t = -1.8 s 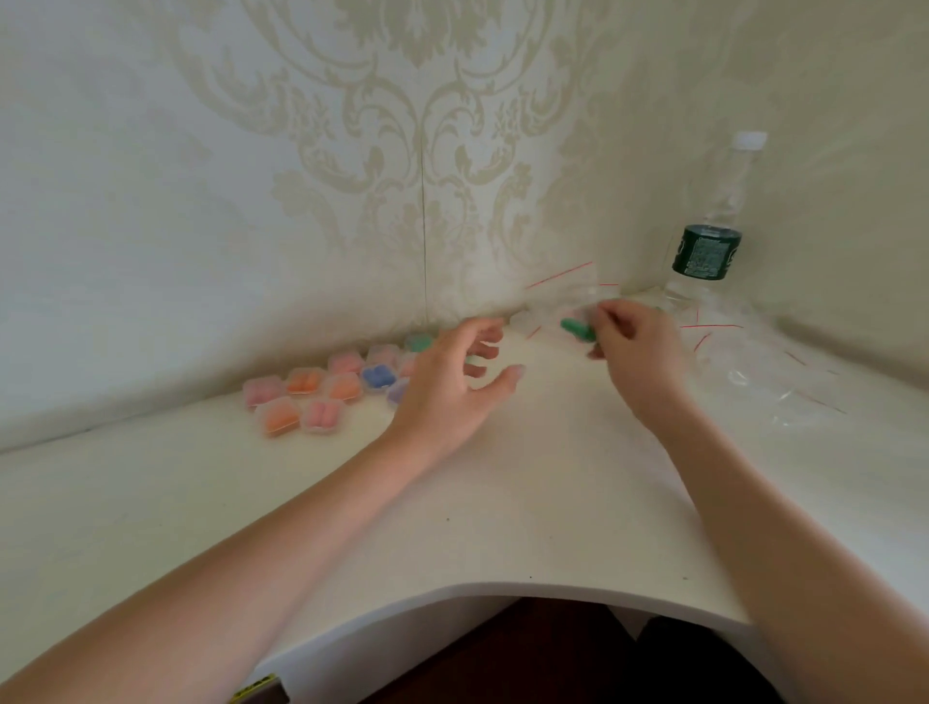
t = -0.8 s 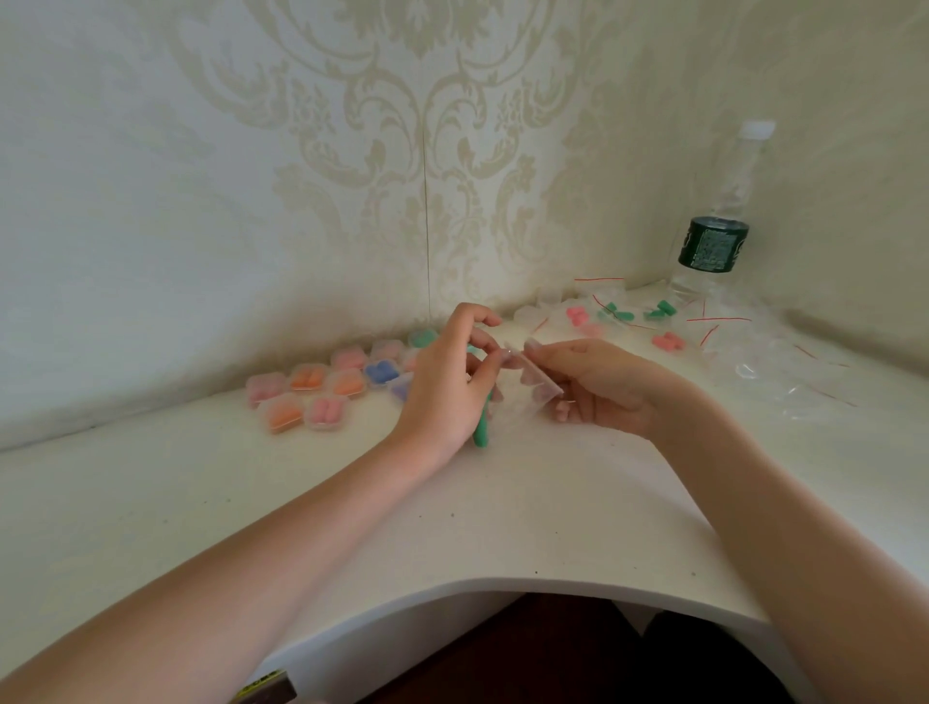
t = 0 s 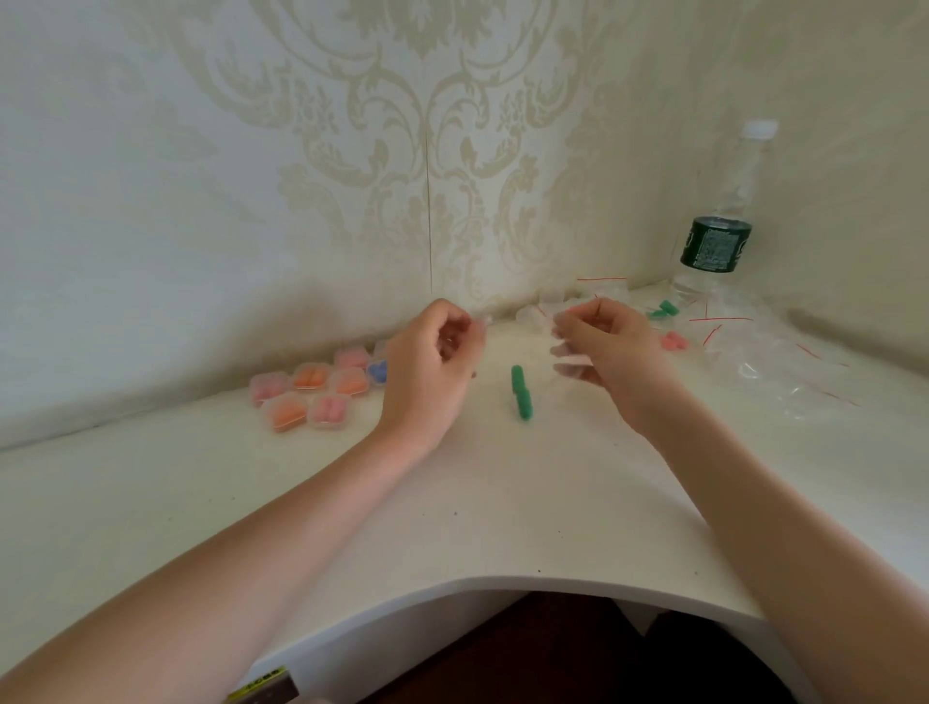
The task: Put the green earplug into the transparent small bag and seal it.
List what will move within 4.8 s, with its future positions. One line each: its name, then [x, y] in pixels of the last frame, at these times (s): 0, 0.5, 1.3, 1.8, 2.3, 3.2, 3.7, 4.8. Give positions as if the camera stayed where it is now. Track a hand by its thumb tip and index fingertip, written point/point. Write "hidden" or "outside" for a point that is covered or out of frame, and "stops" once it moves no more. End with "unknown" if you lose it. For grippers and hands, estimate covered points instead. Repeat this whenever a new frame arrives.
green earplug: [518, 379] [492, 372] hidden hidden hidden hidden [467, 318] [493, 339]
green earplug: [525, 406] [503, 383] hidden hidden hidden hidden [491, 337] [504, 349]
small clear zip bag: [530, 367] [510, 354] [509, 341] [507, 351] [499, 345] [510, 340] [506, 339] [517, 348]
left hand: [483, 320]/[472, 337] [488, 326]/[495, 329] [494, 351]/[494, 369] [503, 331]/[499, 362] [494, 325]/[497, 366] [510, 338]/[495, 370] [463, 319]/[465, 323] [490, 336]/[493, 351]
right hand: [556, 319]/[560, 323] [502, 342]/[506, 340] [523, 341]/[526, 345] [515, 340]/[514, 340] [504, 348]/[512, 372] [536, 366]/[503, 335] [534, 350]/[493, 315] [499, 360]/[506, 350]

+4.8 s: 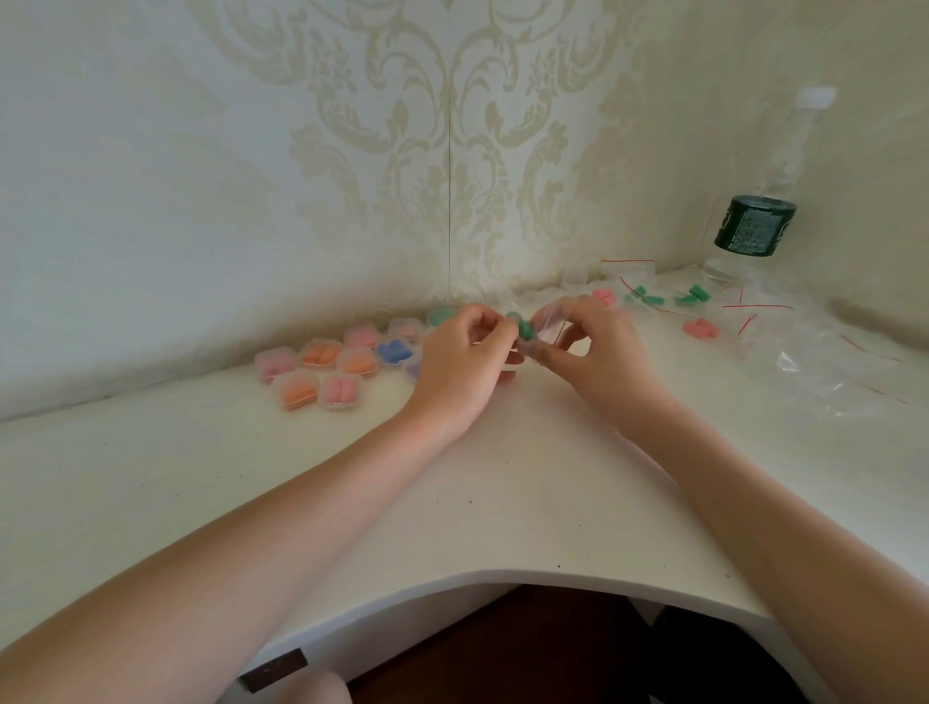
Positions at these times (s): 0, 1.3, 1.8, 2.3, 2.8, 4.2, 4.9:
green earplug: [514, 321] [531, 322] [590, 311] [623, 312] [618, 325] [580, 336] [583, 331]
green earplug: [525, 331] [551, 317] [610, 297] [619, 340] [618, 345] hidden [591, 340]
small clear zip bag: [539, 331] [545, 326] [583, 324] [586, 359] [596, 359] hidden hidden
small clear plastic case: hidden hidden hidden [552, 296] [571, 293] [517, 336] [536, 329]
left hand: [510, 317]/[513, 333] [480, 323]/[489, 335] [478, 331]/[477, 336] [506, 329]/[494, 333] [567, 307]/[564, 306] [534, 342]/[523, 330] [556, 344]/[530, 302]
right hand: [520, 342]/[527, 333] [537, 320]/[545, 323] [596, 314]/[599, 307] [619, 334]/[626, 325] [622, 344]/[599, 319] [530, 314]/[537, 337] [534, 330]/[531, 312]

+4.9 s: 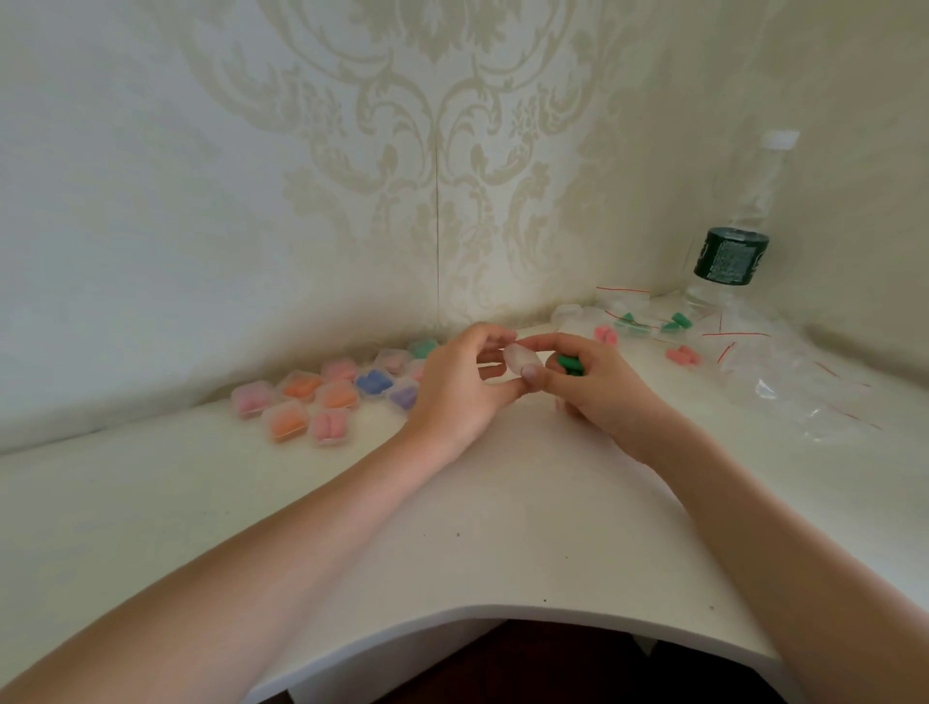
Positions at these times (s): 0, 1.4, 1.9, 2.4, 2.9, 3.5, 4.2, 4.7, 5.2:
green earplug: [568, 361] hidden [590, 346] [541, 344] [527, 374] [497, 345] [502, 366] [507, 360] [525, 349]
green earplug: [575, 370] hidden hidden hidden [583, 358] [570, 346] [534, 348] [521, 359] [536, 349]
small clear plastic case: [521, 360] [514, 354] [548, 379] [526, 357] [532, 368] [508, 348] [512, 354] [514, 357] [528, 347]
left hand: [541, 374]/[516, 333] [523, 355]/[528, 355] [546, 380]/[569, 386] [523, 354]/[541, 355] [521, 354]/[545, 359] [513, 345]/[509, 345] [508, 351]/[504, 344] [506, 349]/[500, 338] [501, 344]/[514, 337]
right hand: [520, 361]/[517, 342] [526, 352]/[505, 332] [564, 325]/[540, 336] [545, 330]/[548, 338] [519, 354]/[513, 342] [566, 352]/[517, 318] [522, 354]/[519, 338] [521, 337]/[523, 336] [528, 351]/[519, 333]

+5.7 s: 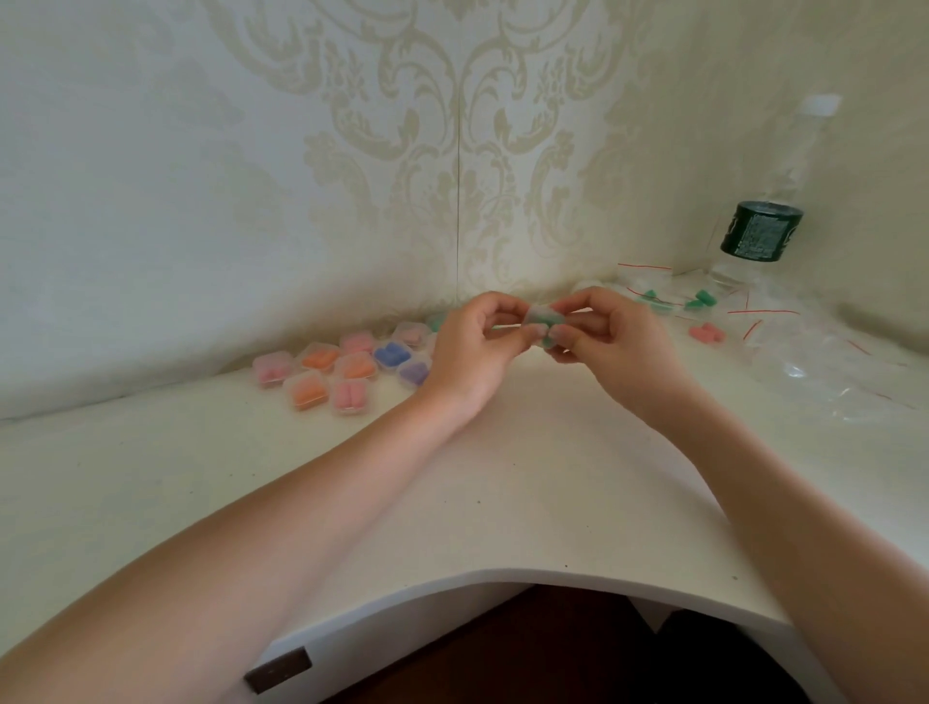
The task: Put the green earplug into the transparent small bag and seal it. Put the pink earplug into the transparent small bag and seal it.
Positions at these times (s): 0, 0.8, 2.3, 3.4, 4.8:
small clear plastic case: [544, 325] [489, 347] hidden hidden hidden
clear zip bag with pink earplugs: hidden [625, 314] [551, 331] [538, 333] [527, 352]
left hand: [542, 331]/[534, 315] [494, 344]/[487, 334] [513, 294]/[503, 309] [527, 311]/[549, 322] [529, 329]/[531, 329]
right hand: [551, 326]/[549, 313] [749, 332]/[732, 316] [593, 307]/[588, 307] [546, 328]/[562, 335] [542, 356]/[555, 349]

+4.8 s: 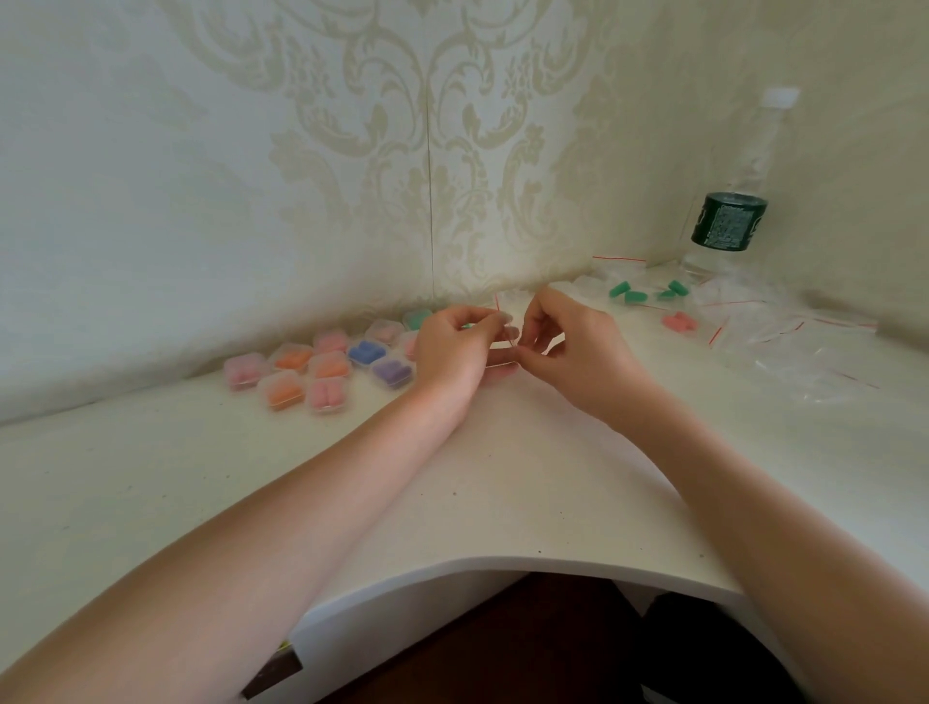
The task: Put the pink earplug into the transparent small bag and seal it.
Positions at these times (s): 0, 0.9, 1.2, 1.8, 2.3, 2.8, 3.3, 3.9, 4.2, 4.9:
clear zip bag with pink earplugs: [504, 345] [515, 340] [514, 337] [525, 343] [522, 343] [524, 338] [526, 338] [534, 352] [529, 350] [518, 338]
left hand: [504, 322]/[506, 322] [526, 318]/[522, 328] [524, 323]/[508, 324] [533, 341]/[520, 339] [528, 323]/[521, 330] [522, 312]/[531, 332] [526, 326]/[532, 328] [520, 340]/[526, 347] [515, 333]/[521, 343] [514, 325]/[509, 323]
right hand: [517, 348]/[529, 341] [534, 327]/[530, 337] [528, 322]/[530, 328] [525, 318]/[529, 320] [550, 311]/[542, 322] [533, 323]/[534, 326] [534, 317]/[535, 312] [536, 314]/[539, 336] [539, 314]/[545, 330] [526, 327]/[525, 335]

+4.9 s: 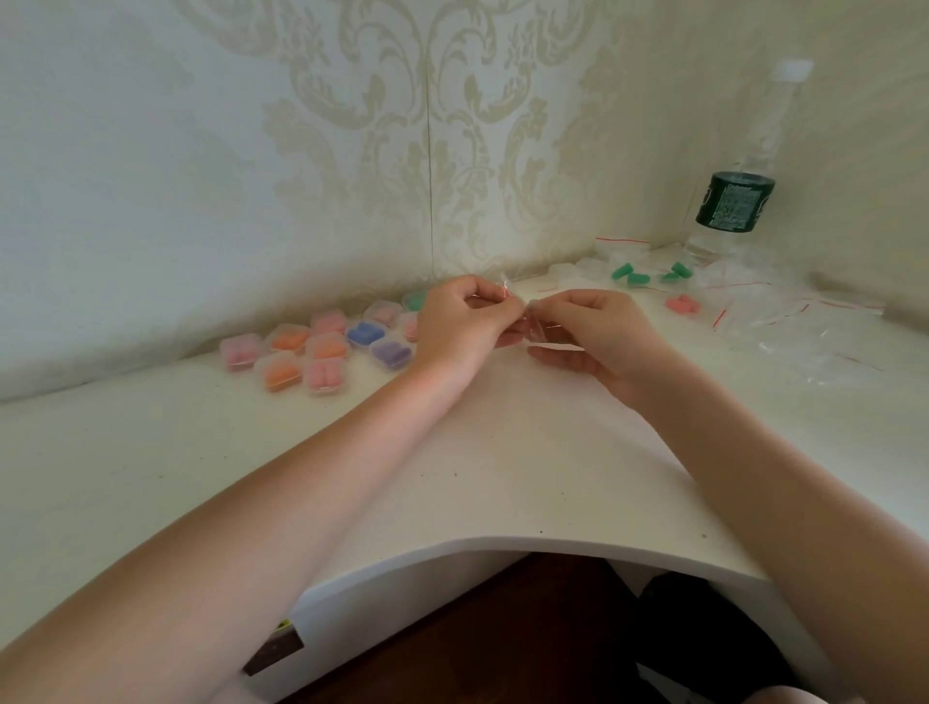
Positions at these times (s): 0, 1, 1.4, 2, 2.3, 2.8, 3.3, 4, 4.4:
clear zip bag with pink earplugs: [520, 319] [515, 330] [525, 337] [530, 343] [524, 337] [516, 331] [518, 337] [524, 314] [522, 324]
left hand: [515, 306]/[511, 303] [521, 292]/[514, 315] [527, 320]/[520, 327] [521, 311]/[519, 330] [510, 300]/[504, 321] [509, 310]/[507, 310] [519, 309]/[506, 309] [525, 305]/[520, 299] [496, 317]/[505, 292]
right hand: [528, 308]/[527, 317] [530, 313]/[528, 322] [528, 305]/[523, 307] [539, 297]/[540, 305] [541, 294]/[540, 301] [515, 313]/[520, 315] [513, 324]/[525, 316] [528, 321]/[541, 285] [524, 320]/[543, 285]

